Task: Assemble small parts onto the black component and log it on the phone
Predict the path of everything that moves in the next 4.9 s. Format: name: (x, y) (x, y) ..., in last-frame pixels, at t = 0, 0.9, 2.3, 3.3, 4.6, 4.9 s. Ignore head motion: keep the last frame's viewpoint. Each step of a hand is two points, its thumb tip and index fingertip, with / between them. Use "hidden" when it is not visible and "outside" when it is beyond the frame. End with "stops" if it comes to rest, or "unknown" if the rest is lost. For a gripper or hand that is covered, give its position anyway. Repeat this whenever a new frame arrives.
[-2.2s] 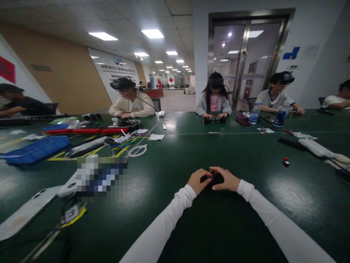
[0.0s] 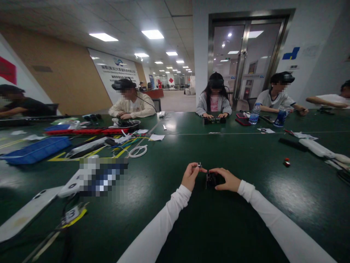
black component: (213, 180) (144, 168) (139, 171) (141, 171) (212, 179) (216, 179)
left hand: (199, 167)/(200, 166) (141, 165)/(139, 165) (137, 168)/(135, 168) (139, 168)/(139, 167) (209, 181)/(211, 178) (214, 179)/(215, 176)

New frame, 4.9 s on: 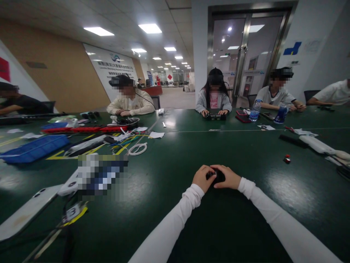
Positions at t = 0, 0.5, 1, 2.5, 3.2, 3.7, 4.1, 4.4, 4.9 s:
black component: (217, 176) (217, 174) (218, 174) (217, 174) (217, 171) (217, 172) (215, 174) (204, 172) (140, 169)
small silver and black part: hidden (214, 172) (214, 171) (212, 170) (209, 165) (188, 156) (209, 168) (202, 167) (137, 165)
left hand: (215, 177)/(215, 174) (214, 175)/(215, 173) (213, 175)/(215, 171) (210, 174)/(211, 170) (207, 170)/(207, 165) (188, 159)/(186, 157) (209, 172)/(209, 168) (201, 169)/(202, 166) (137, 167)/(137, 164)
right hand: (216, 188)/(211, 167) (216, 186)/(212, 163) (216, 184)/(212, 162) (217, 184)/(212, 164) (215, 181)/(214, 162) (216, 179)/(215, 164) (215, 183)/(212, 172) (217, 176)/(213, 167) (218, 177)/(214, 169)

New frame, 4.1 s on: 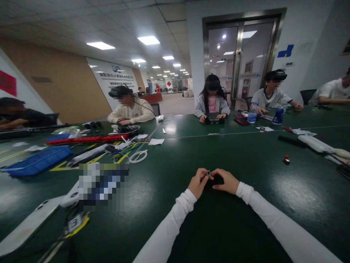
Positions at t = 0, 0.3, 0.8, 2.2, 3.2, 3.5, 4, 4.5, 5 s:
black component: (215, 179) (204, 177) (141, 177) (137, 182) stops
small silver and black part: (208, 173) (201, 172) (139, 173) hidden hidden hidden hidden hidden hidden
left hand: (208, 177)/(209, 173) (201, 174)/(202, 171) (138, 175)/(138, 172) (132, 176)/(131, 175) (134, 177)/(132, 177) stops

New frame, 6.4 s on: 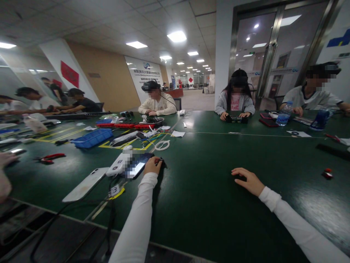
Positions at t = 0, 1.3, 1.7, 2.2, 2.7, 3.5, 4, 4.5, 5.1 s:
black component: (162, 164) (155, 164) (160, 163) (227, 170) (236, 172) (236, 174) (236, 174) (234, 174) (224, 169)
small silver and black part: hidden hidden hidden hidden hidden (228, 163) (218, 157) (211, 155) (224, 166)
left hand: (161, 161)/(160, 160) (154, 163)/(152, 162) (159, 162)/(157, 160) (224, 171)/(227, 167) (231, 172)/(232, 169) (228, 167)/(226, 163) (219, 161)/(216, 156) (213, 158)/(210, 156) (223, 170)/(224, 165)
right hand: (237, 180)/(233, 175) (237, 180)/(232, 175) (237, 180)/(232, 175) (235, 185)/(231, 165) (236, 183)/(232, 162) (236, 184)/(232, 163) (236, 184)/(232, 164) (235, 174)/(235, 161) (240, 167)/(238, 161)

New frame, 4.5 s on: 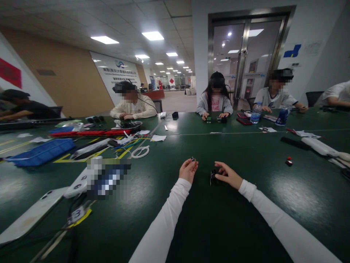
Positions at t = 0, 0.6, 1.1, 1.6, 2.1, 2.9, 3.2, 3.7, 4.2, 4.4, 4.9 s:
black component: (215, 176) (206, 172) (141, 175) (139, 174) (140, 174) stops
small silver and black part: (193, 159) (206, 169) (139, 170) hidden hidden hidden hidden hidden hidden hidden hidden
left hand: (194, 162)/(192, 160) (205, 174)/(206, 168) (139, 173)/(138, 169) (135, 171)/(133, 168) (137, 171)/(136, 169) (138, 172)/(137, 169) (138, 172)/(138, 169) (138, 172)/(139, 168) (139, 173)/(142, 168) stops
right hand: (217, 176)/(216, 162) (220, 168)/(219, 162) (219, 172)/(217, 166) (219, 175)/(216, 170) (219, 175)/(216, 170) (219, 176)/(216, 171) stops

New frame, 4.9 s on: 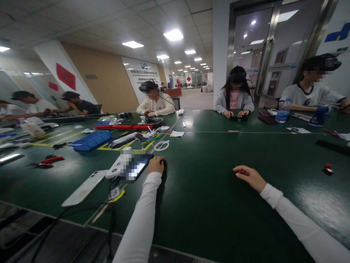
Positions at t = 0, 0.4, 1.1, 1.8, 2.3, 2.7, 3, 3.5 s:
black component: (164, 164) (161, 164) (234, 169) (236, 171) stops
small silver and black part: hidden hidden hidden hidden (234, 166) (226, 159) (210, 151) (203, 151)
left hand: (162, 162)/(164, 159) (160, 162)/(159, 160) (230, 168)/(232, 165) (233, 171)/(234, 168) (232, 170)/(233, 167) (225, 162)/(224, 158) (210, 153)/(208, 151) (204, 152)/(201, 151)
right hand: (238, 175)/(234, 170) (238, 175)/(234, 171) (236, 177)/(234, 160) stops

